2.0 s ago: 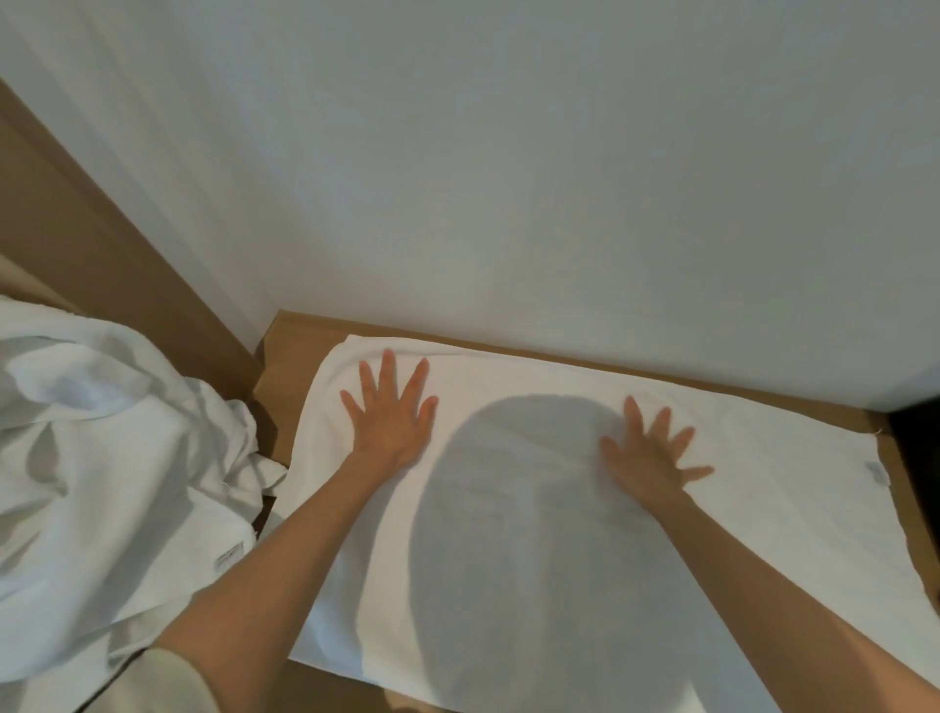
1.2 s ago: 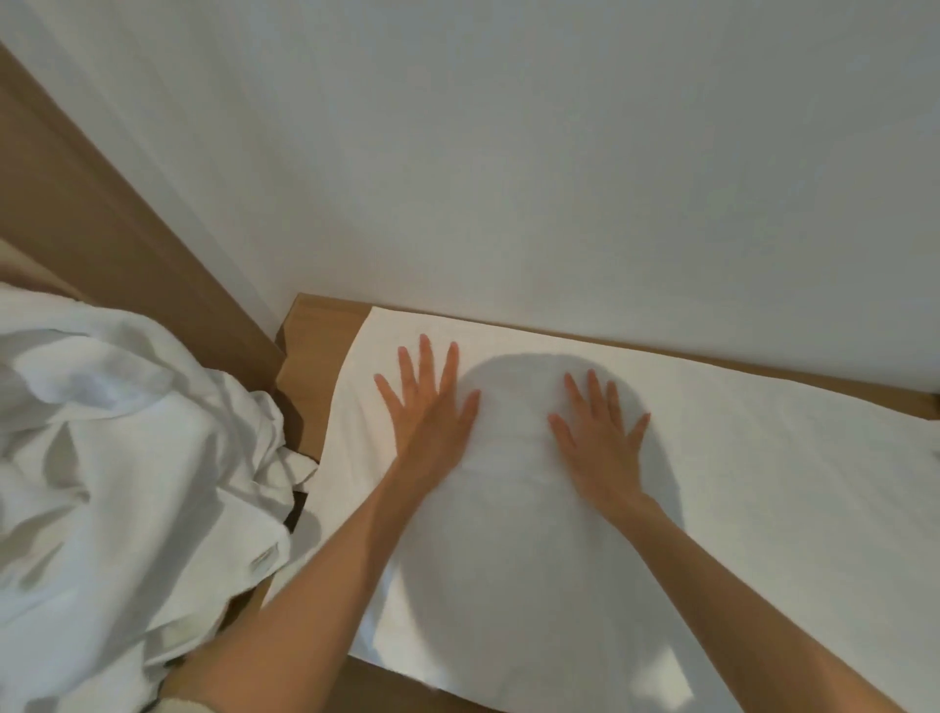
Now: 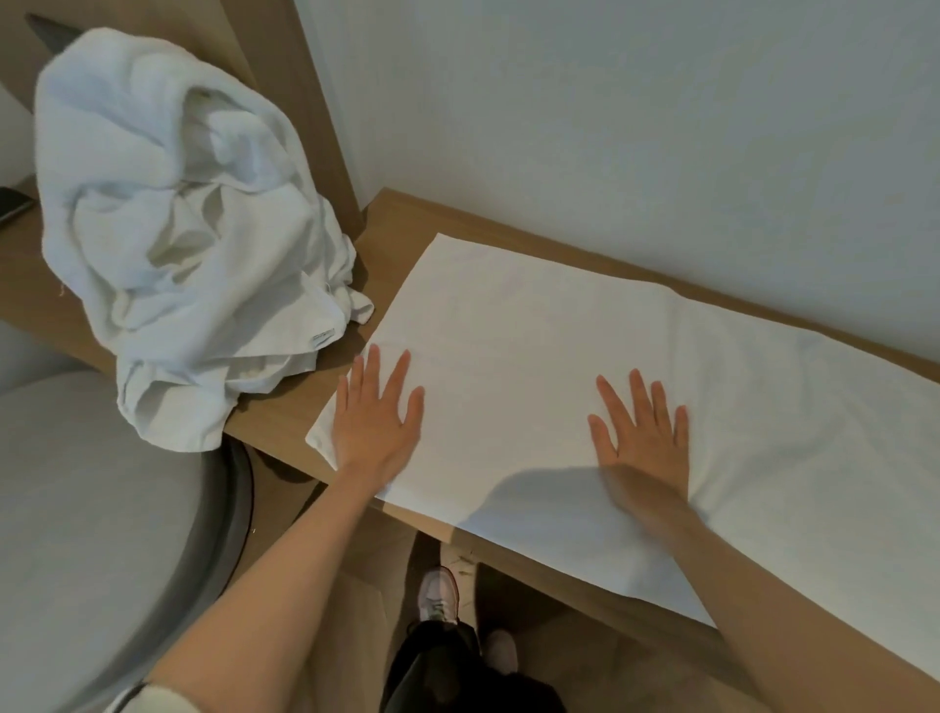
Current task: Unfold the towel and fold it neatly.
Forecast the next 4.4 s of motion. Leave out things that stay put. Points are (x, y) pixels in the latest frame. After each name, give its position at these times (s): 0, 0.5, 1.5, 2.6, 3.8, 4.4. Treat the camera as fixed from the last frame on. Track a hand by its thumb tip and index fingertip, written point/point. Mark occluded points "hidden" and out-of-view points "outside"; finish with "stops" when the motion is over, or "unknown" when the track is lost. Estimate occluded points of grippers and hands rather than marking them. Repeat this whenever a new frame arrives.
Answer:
left hand: (417, 388)/(400, 348) (396, 416)/(384, 373) (610, 505)/(609, 451) (765, 515)/(767, 462) (753, 407)/(751, 362) (674, 427)/(666, 377)
right hand: (599, 417)/(606, 376) (544, 452)/(554, 408) (736, 596)/(793, 566) outside (822, 433)/(844, 400) (752, 486)/(772, 447)

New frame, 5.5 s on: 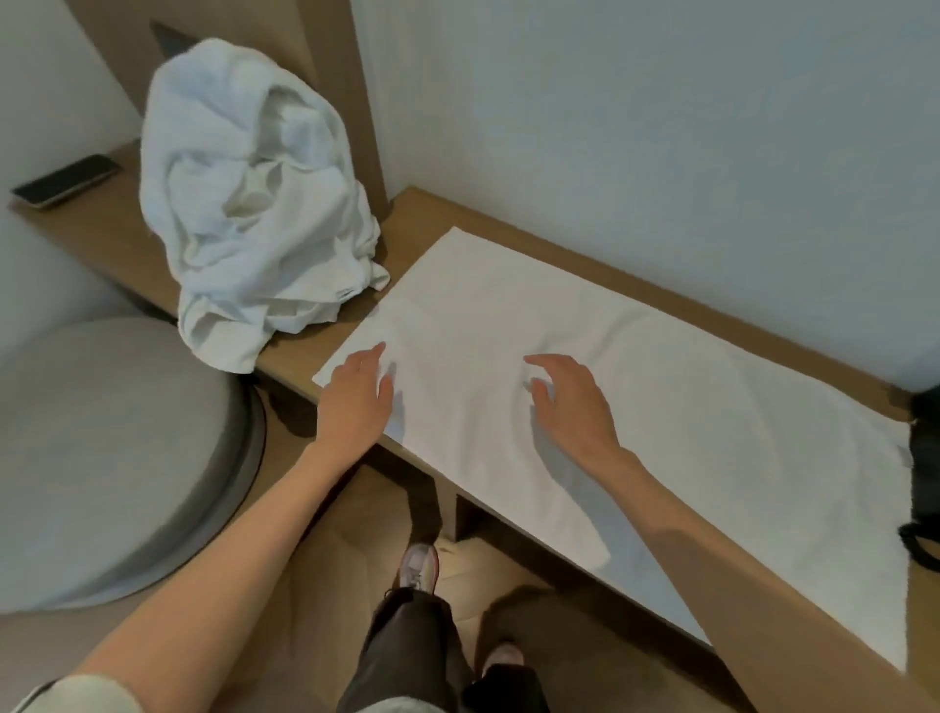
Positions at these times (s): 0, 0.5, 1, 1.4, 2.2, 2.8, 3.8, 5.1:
white hand towel: (624, 419) (624, 419) (548, 393) (535, 396) (556, 386) (614, 396) (613, 420) (625, 412)
left hand: (391, 371)/(381, 339) (353, 353)/(334, 336) (343, 345)/(337, 347) (332, 308)/(329, 314) (456, 273)/(451, 278) (744, 429)/(738, 434) (754, 641)/(752, 607) (721, 634)/(735, 620)
right hand: (536, 377)/(526, 357) (427, 287)/(413, 275) (423, 275)/(420, 268) (433, 240)/(429, 238) (551, 230)/(560, 201) (763, 326)/(772, 288) (806, 470)/(795, 443) (739, 646)/(740, 641)

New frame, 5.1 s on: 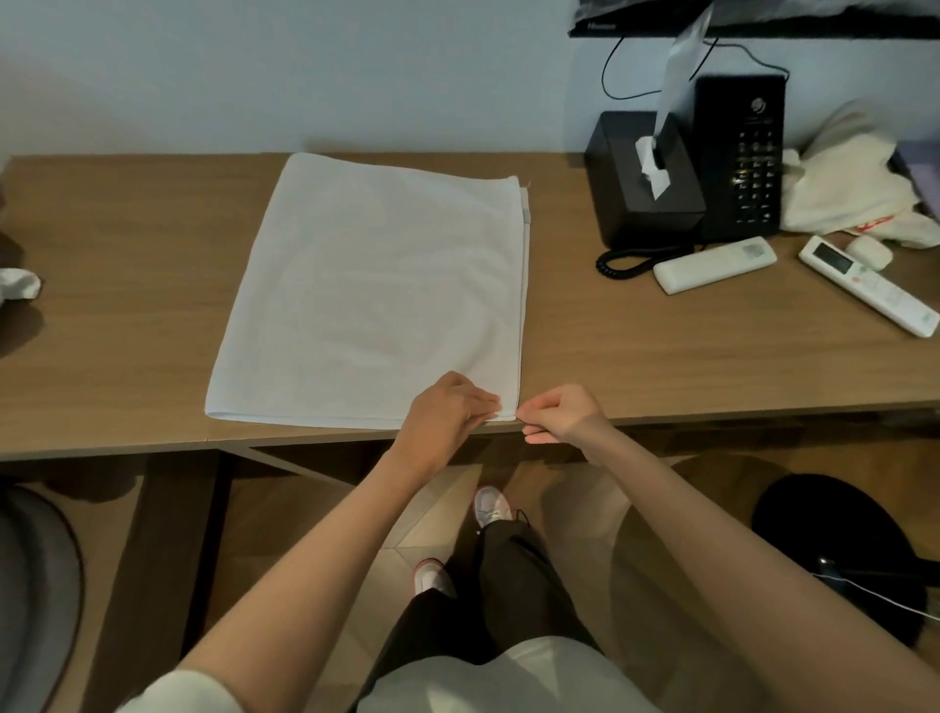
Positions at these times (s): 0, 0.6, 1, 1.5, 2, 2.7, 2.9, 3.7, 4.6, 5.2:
white hand towel: (385, 287) (383, 286) (377, 276) (386, 289) (437, 307) (541, 666) (450, 589) (297, 369) (318, 312) (319, 312)
left hand: (492, 414)/(501, 397) (487, 417)/(492, 397) (381, 363)/(396, 341) (217, 369)/(236, 343) outside outside outside/(2, 444) (67, 267)/(119, 286) (166, 186)/(139, 176) (220, 225)/(185, 198)
right hand: (515, 415)/(518, 411) (506, 419)/(504, 403) (506, 345)/(503, 309) (584, 169)/(571, 149) (831, 8)/outside (857, 263)/(817, 292) (673, 294)/(659, 324) (430, 238)/(428, 248) (397, 167)/(410, 142) (356, 192)/(356, 165)

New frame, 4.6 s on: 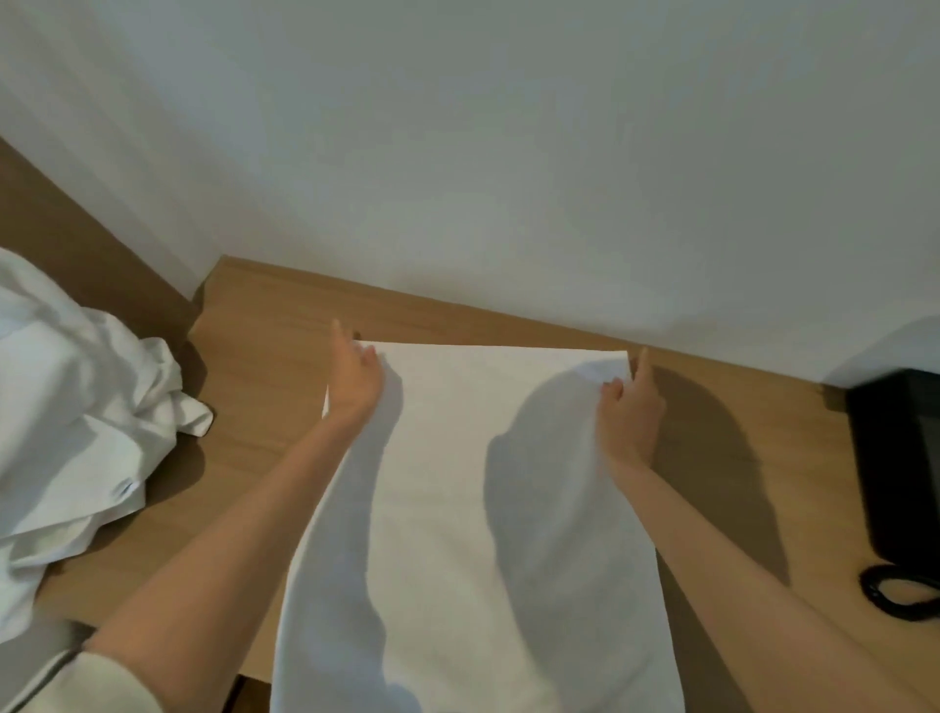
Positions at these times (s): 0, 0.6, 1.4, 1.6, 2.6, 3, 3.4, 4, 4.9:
white hand towel: (485, 537) (480, 522) (480, 522) (480, 522) (480, 522) (483, 522) (482, 517) (471, 541) (474, 638)
left hand: (363, 350)/(338, 326) (402, 395)/(374, 354) (375, 496)/(357, 445) (354, 498)/(324, 449) (350, 621)/(339, 556) (301, 553)/(307, 524) (312, 519)/(309, 503) (242, 506)/(242, 489) (279, 565)/(280, 522)
right hand: (623, 384)/(641, 352) (558, 390)/(563, 352) (553, 506)/(563, 458) (576, 510)/(592, 461) (609, 659)/(638, 600) (639, 574)/(659, 535) (630, 533)/(644, 518) (678, 534)/(668, 524) (634, 643)/(638, 618)

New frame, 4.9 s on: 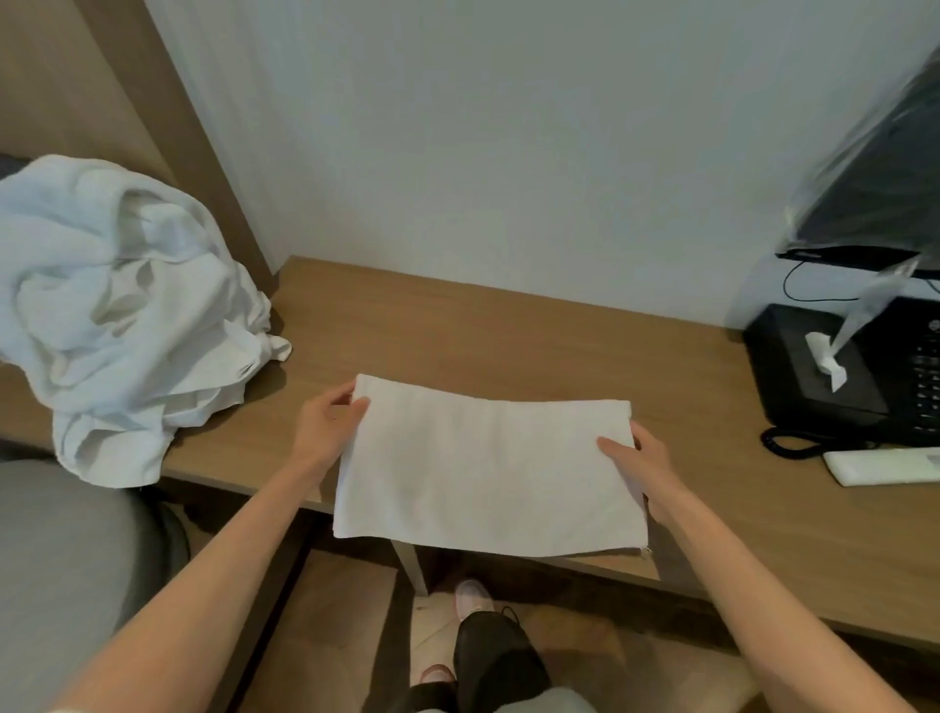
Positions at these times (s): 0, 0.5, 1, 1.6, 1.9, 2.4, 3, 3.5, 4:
white hand towel: (492, 470) (485, 424) (487, 403) stops
left hand: (364, 394)/(360, 379) (369, 361)/(367, 357) (376, 362)/(375, 358) (364, 368)/(363, 376) (359, 399)/(354, 400) (363, 407)/(354, 402) (466, 382)/(470, 353) (417, 364)/(400, 334) (426, 386)/(425, 357)
right hand: (599, 438)/(600, 424) (596, 389)/(604, 386) (594, 381)/(601, 393) (608, 376)/(609, 381) (600, 408)/(607, 418) (598, 434)/(610, 408) (484, 380)/(484, 350) (535, 375)/(544, 350) (516, 403)/(521, 372)

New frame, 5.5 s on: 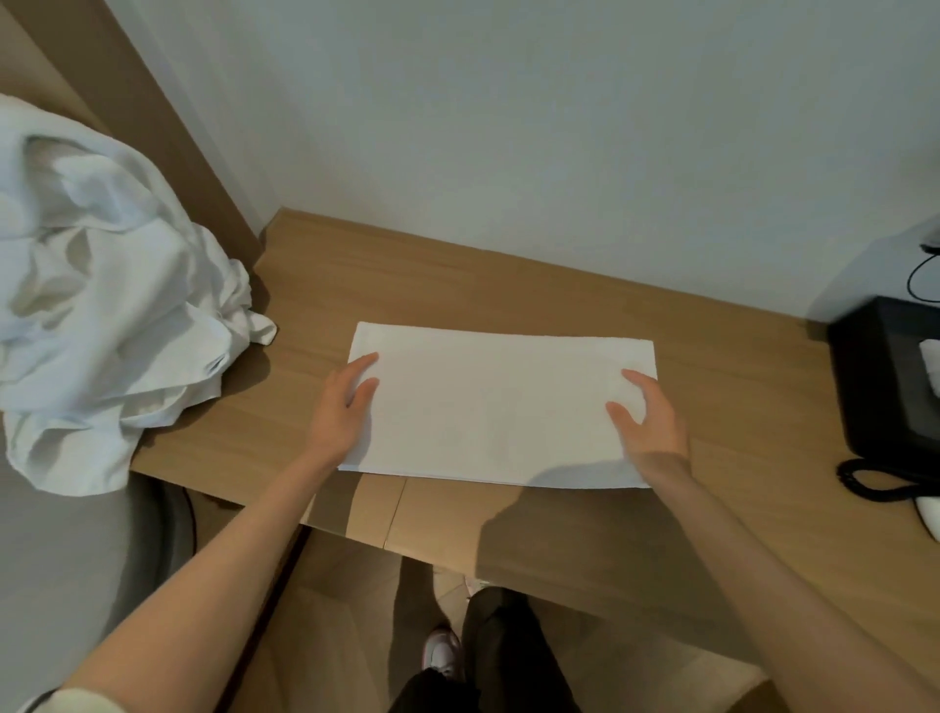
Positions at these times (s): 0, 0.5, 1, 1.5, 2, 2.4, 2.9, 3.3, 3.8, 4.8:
white hand towel: (502, 407) (430, 478) outside outside outside hidden outside outside outside outside
left hand: (373, 376)/(376, 353) (251, 464)/(264, 429) outside outside unknown
right hand: (615, 402)/(624, 373) (578, 435)/(584, 396) (555, 612)/(552, 547) outside outside outside outside outside outside outside

